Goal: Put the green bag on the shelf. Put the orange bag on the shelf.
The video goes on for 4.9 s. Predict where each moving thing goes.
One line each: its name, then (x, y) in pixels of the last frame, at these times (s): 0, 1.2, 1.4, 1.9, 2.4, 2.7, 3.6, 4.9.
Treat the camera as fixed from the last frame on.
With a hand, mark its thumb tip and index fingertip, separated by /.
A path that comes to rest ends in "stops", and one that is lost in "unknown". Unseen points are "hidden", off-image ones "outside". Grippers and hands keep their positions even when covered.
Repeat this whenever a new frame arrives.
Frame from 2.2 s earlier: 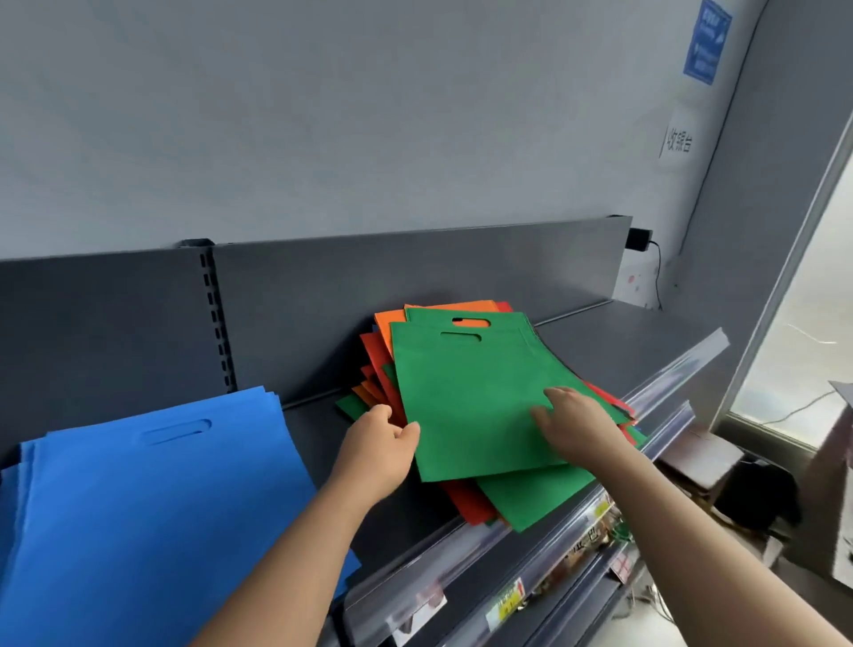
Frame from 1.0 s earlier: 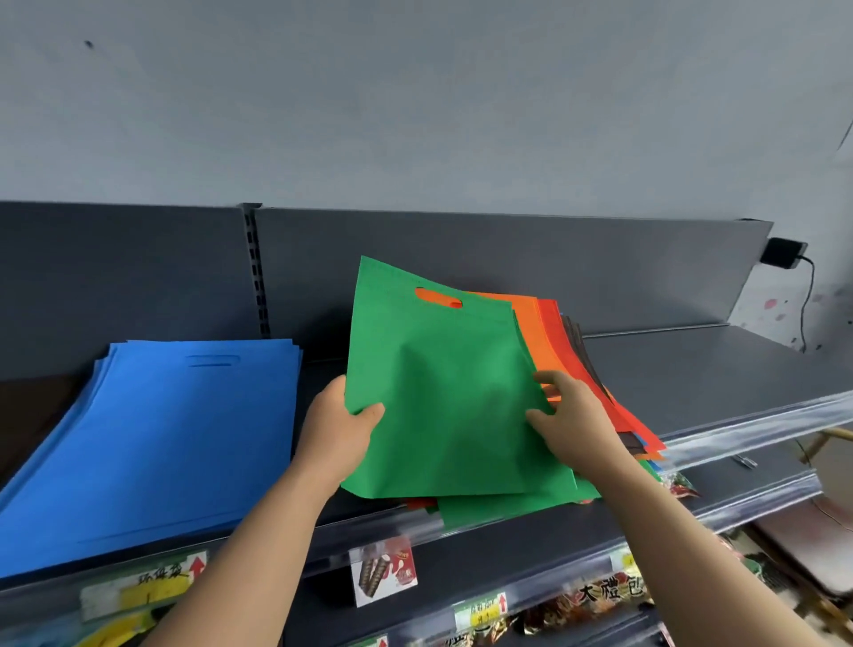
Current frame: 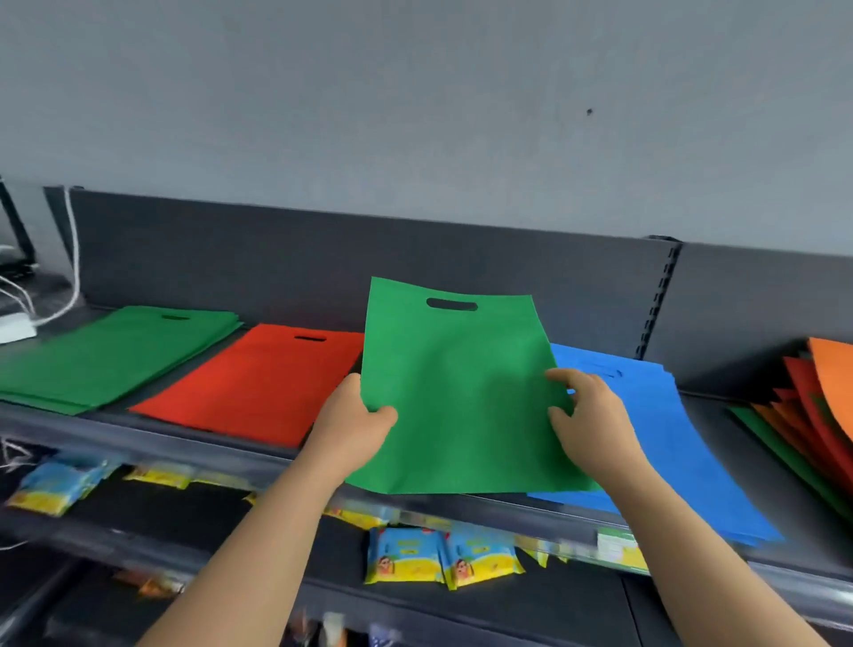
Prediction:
green tote bag: (461, 394) (181, 349) (170, 359) (168, 373) (166, 349) stops
orange tote bag: (836, 380) (836, 380) (836, 380) (836, 380) (836, 380) (836, 380) (836, 380) outside
left hand: (385, 407)/(388, 395) (56, 345)/(57, 336) (42, 347)/(44, 336) (38, 355)/(41, 338) (91, 338)/(108, 322) (165, 350)/(184, 338) (551, 427)/(561, 405) outside/(848, 445)
right hand: (559, 406)/(548, 369) (207, 353)/(208, 329) (180, 360)/(190, 337) (150, 368)/(175, 358) (160, 361)/(188, 346) (225, 377)/(255, 360) (659, 499)/(697, 465) outside

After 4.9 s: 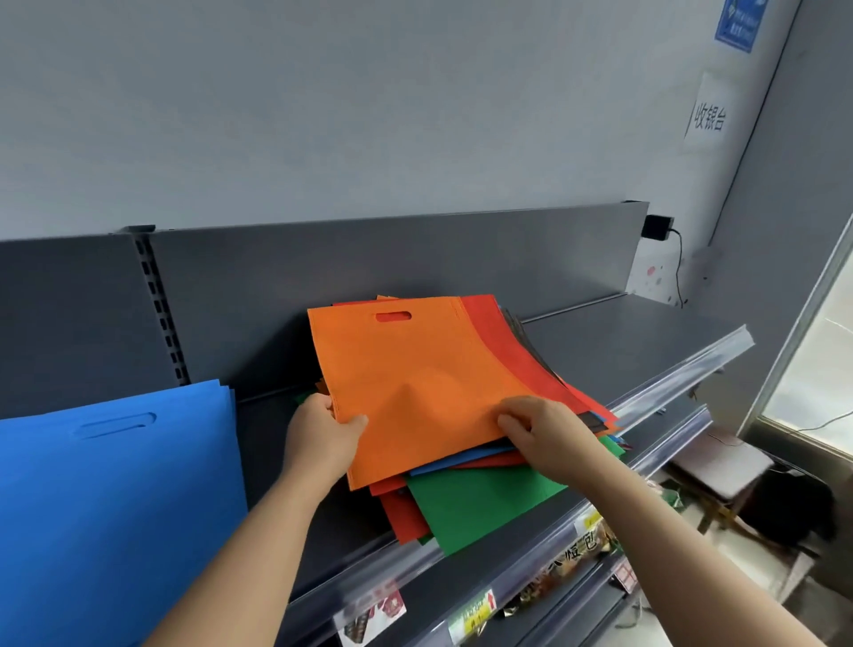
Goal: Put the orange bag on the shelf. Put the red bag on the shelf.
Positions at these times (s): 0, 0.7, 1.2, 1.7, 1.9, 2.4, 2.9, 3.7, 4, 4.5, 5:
orange tote bag: (420, 384) (400, 392) (280, 409) outside outside outside (134, 482) (351, 429) (390, 414) (363, 441) (364, 444)
left hand: (364, 411)/(353, 409) (333, 419)/(331, 407) (216, 432)/(205, 404) outside outside outside (60, 512)/(41, 479) (288, 457)/(276, 436) (326, 446)/(315, 422) (305, 473)/(280, 447) (334, 440)/(318, 433)
right hand: (502, 415)/(494, 420) (487, 406)/(501, 389) (416, 415)/(415, 370) (146, 512)/(131, 456) (8, 569)/outside (40, 589)/(24, 506) (324, 458)/(303, 426) (440, 421)/(417, 407) (474, 407)/(449, 395) (444, 433)/(443, 424) (455, 414)/(452, 387)

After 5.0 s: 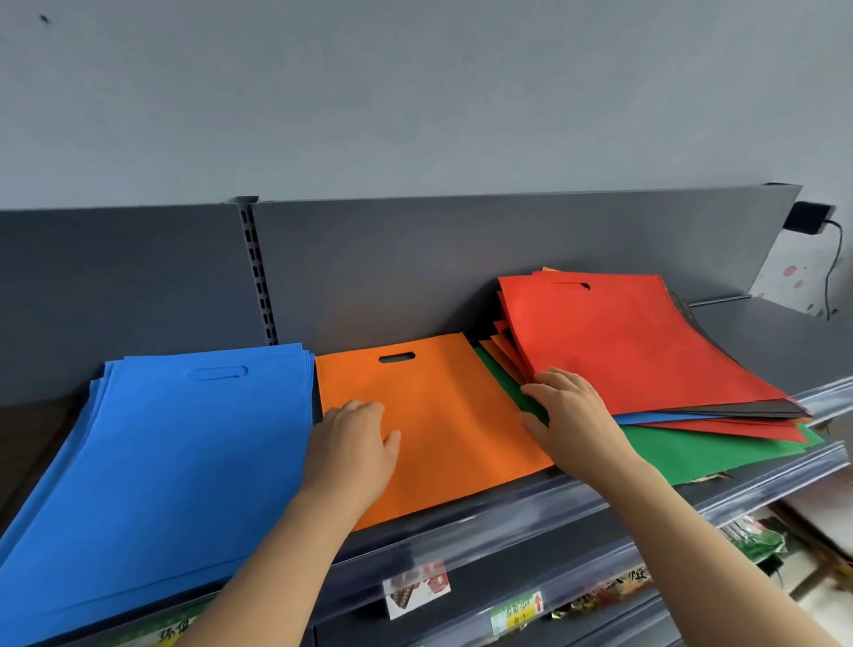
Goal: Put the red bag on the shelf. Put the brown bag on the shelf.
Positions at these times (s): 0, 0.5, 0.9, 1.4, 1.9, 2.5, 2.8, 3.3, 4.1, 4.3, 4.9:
red tote bag: (616, 344) (616, 344) (583, 359) (573, 359) (518, 369) (240, 438) outside outside outside outside outside
left hand: (397, 417)/(384, 407) (531, 367)/(508, 361) (540, 361)/(527, 354) (552, 368)/(538, 350) (491, 372)/(479, 349) (62, 547)/(55, 534) outside outside outside outside outside
right hand: (522, 409)/(522, 381) (635, 373)/(651, 375) (666, 365)/(677, 369) (670, 379)/(684, 364) (617, 372)/(607, 336) (341, 428)/(321, 393) (60, 522)/(41, 473) outside outside outside outside

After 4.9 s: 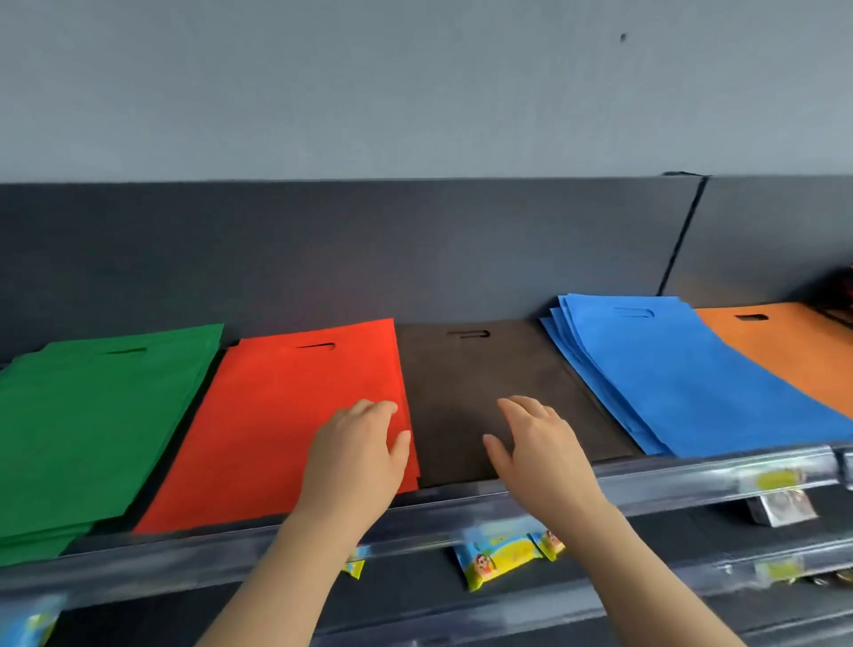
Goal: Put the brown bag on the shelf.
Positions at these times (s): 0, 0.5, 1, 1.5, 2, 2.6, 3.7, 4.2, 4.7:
brown tote bag: outside outside outside outside outside outside outside outside (726, 362)
left hand: (406, 420)/(398, 397) (722, 408)/(694, 377) outside outside outside outside outside outside (725, 373)/(684, 336)
right hand: (486, 426)/(495, 392) (802, 436)/(799, 404) outside outside outside outside outside outside (832, 358)/(814, 325)

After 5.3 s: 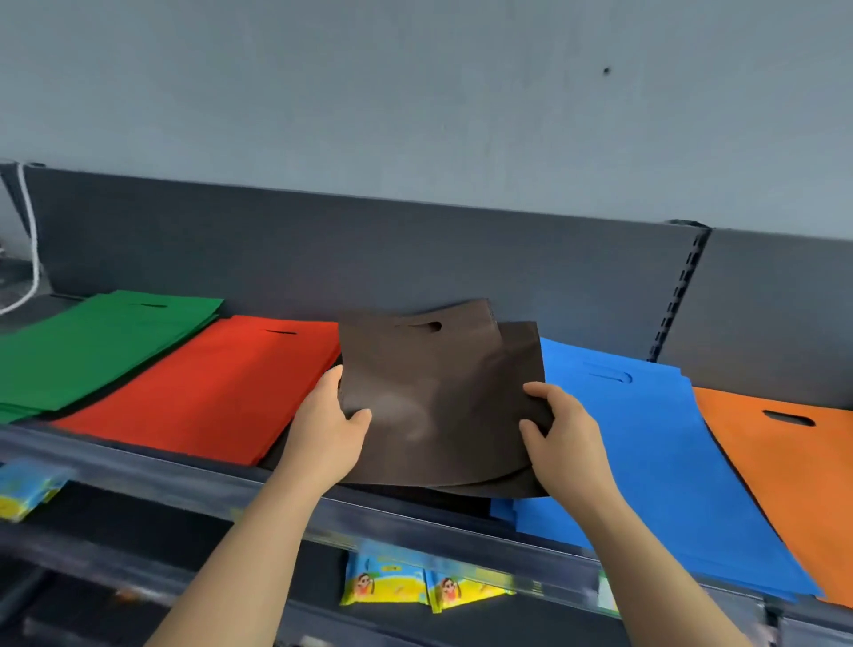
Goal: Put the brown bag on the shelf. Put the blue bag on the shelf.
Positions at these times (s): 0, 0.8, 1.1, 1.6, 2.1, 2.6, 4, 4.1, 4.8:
brown tote bag: (433, 403) (426, 424) (352, 398) stops
blue tote bag: outside outside outside outside outside outside outside outside (789, 466)
left hand: (364, 410)/(348, 367) (349, 395)/(351, 371) (422, 410)/(430, 381) (691, 469)/(677, 434) outside outside outside outside (805, 476)/(789, 440)
right hand: (527, 416)/(527, 380) (466, 429)/(480, 421) (503, 443)/(526, 426) (841, 537)/(848, 492) outside outside outside outside outside

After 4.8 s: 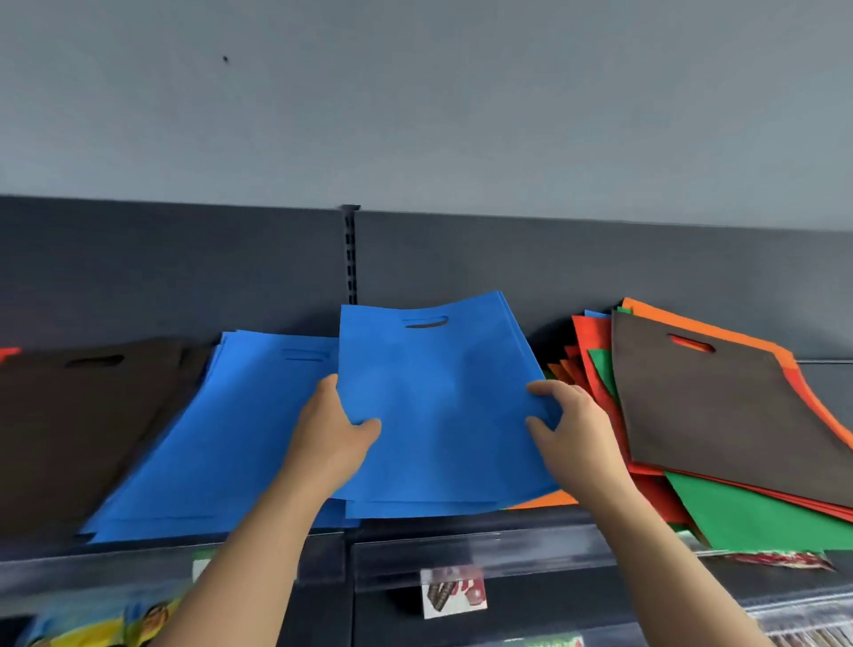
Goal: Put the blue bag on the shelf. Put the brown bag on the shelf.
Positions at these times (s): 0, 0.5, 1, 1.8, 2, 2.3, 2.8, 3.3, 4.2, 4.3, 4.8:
blue tote bag: (437, 407) (309, 430) (313, 416) stops
brown tote bag: (726, 403) (726, 403) (726, 403) (726, 403) (664, 410) (626, 415) (607, 408) (573, 407) (455, 406) (418, 411) (214, 442)
left hand: (373, 416)/(362, 388) (194, 439)/(185, 390) (233, 420)/(235, 381) (609, 408)/(604, 399) (646, 405)/(618, 395) (625, 401)/(592, 375) (602, 397)/(600, 397) (571, 400)/(566, 389) (413, 402)/(394, 376) (358, 412)/(341, 390) outside
right hand: (535, 412)/(528, 379) (366, 440)/(372, 409) (374, 437)/(388, 405) (751, 438)/(766, 451) (766, 447)/(785, 470) (766, 447)/(767, 437) (770, 443)/(767, 432) (757, 437)/(769, 439) (578, 409)/(579, 369) (527, 408)/(526, 367) (255, 442)/(270, 395)

